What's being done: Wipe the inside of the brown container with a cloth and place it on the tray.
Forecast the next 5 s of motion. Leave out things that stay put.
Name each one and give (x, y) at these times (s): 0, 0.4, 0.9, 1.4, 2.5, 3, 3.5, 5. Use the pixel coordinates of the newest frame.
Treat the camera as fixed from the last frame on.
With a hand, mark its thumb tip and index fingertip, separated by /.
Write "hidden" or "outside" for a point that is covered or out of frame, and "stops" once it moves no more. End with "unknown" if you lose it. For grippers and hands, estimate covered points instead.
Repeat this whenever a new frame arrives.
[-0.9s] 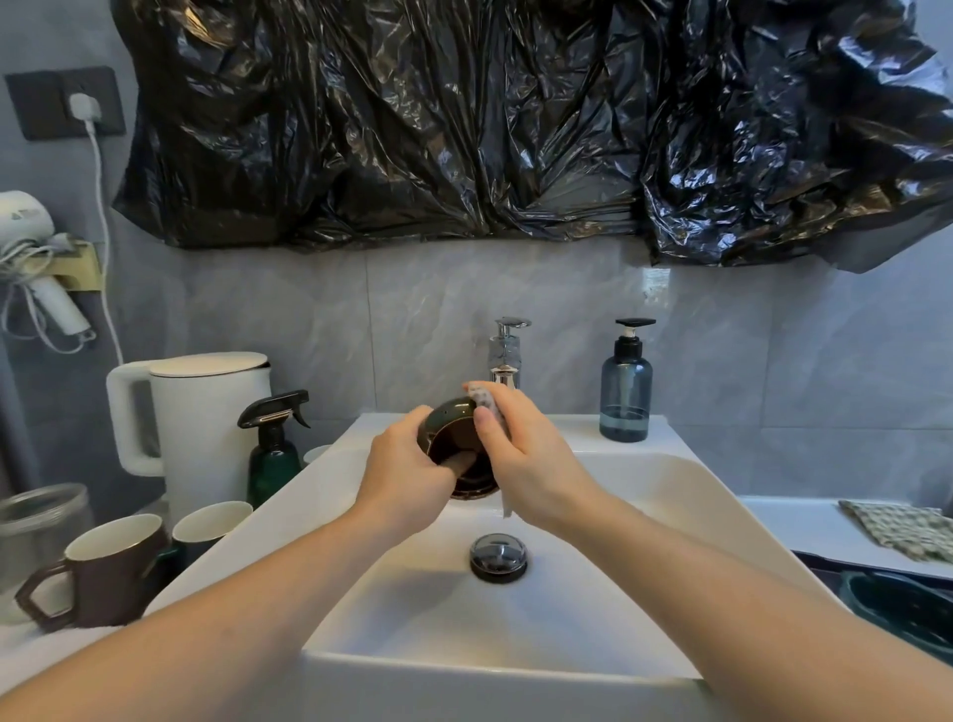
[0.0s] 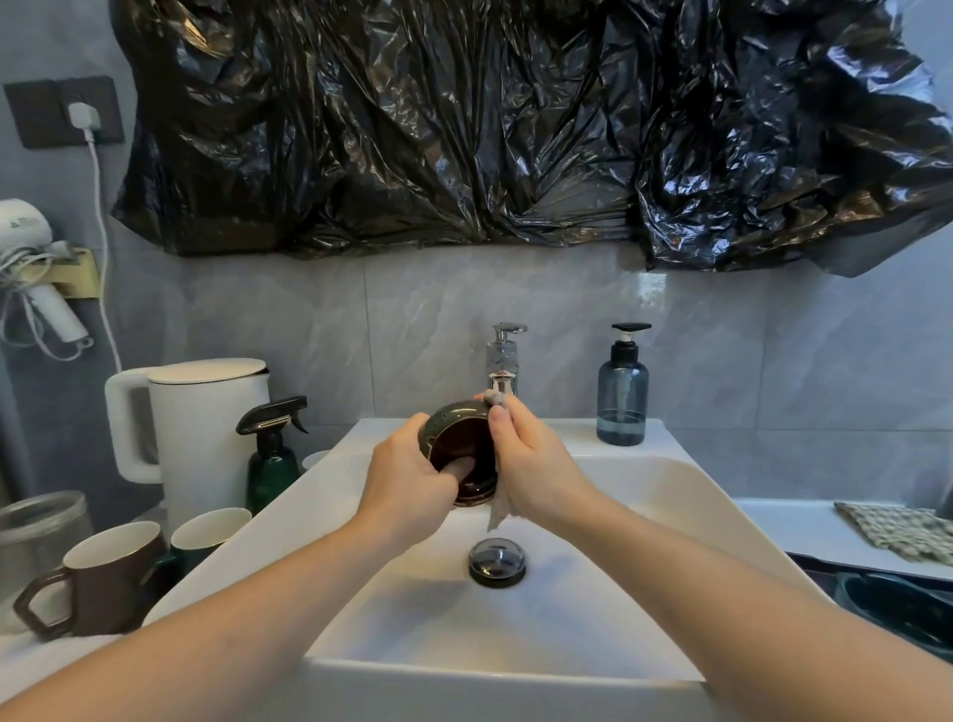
brown ceramic container: (460, 453) (467, 457) (458, 454) (460, 447) (465, 448) (453, 452) (440, 503) (408, 485)
gray cloth: (499, 499) (514, 517) (501, 523) (501, 505) (512, 509) (494, 523) (485, 555) (415, 429)
left hand: (463, 460)/(457, 430) (470, 462)/(464, 430) (463, 456)/(452, 432) (464, 449)/(453, 428) (476, 459)/(475, 440) (456, 460)/(449, 433) (428, 502)/(423, 481) (390, 477)/(376, 452)
right hand: (493, 404)/(469, 410) (498, 405)/(481, 425) (494, 408)/(470, 408) (492, 401)/(471, 391) (497, 393)/(482, 375) (490, 416)/(467, 415) (457, 430)/(438, 444) (411, 390)/(407, 391)

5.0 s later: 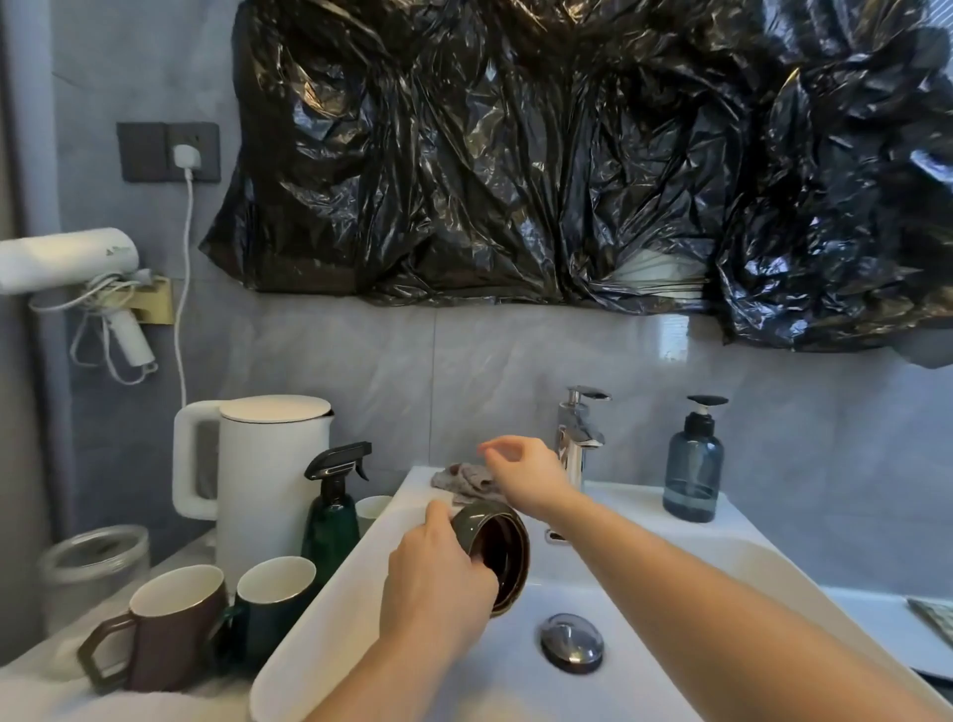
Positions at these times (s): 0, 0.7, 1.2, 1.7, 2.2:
brown ceramic container: (493, 554) (872, 679) outside outside outside
left hand: (475, 543)/(459, 514) (806, 582)/(816, 642) outside (904, 709)/outside (894, 702)/outside
right hand: (487, 448)/(479, 447) (934, 658)/(886, 663) outside outside outside

